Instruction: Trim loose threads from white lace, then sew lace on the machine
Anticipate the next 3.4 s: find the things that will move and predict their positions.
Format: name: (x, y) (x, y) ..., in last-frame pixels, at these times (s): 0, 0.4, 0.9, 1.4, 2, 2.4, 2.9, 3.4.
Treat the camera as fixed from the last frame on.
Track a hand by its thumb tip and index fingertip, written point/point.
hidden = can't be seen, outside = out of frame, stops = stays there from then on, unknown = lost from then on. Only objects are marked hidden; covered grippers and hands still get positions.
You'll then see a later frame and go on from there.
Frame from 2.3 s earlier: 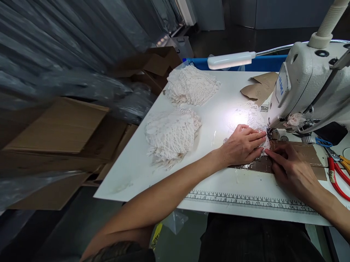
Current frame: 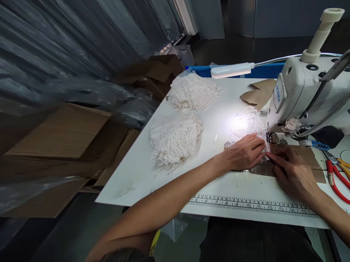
left hand: (265, 153)/(266, 151) (267, 156)/(265, 149) (266, 155)/(266, 147) (265, 151)/(264, 143) (264, 146)/(265, 137) (265, 149)/(264, 152) (265, 140)/(264, 143) (265, 147)/(265, 148)
right hand: (276, 162)/(264, 153) (276, 161)/(265, 153) (276, 160)/(266, 153) (275, 156)/(266, 148) (277, 154)/(268, 143) (283, 148)/(277, 146) (274, 155)/(267, 148) (276, 156)/(266, 152)

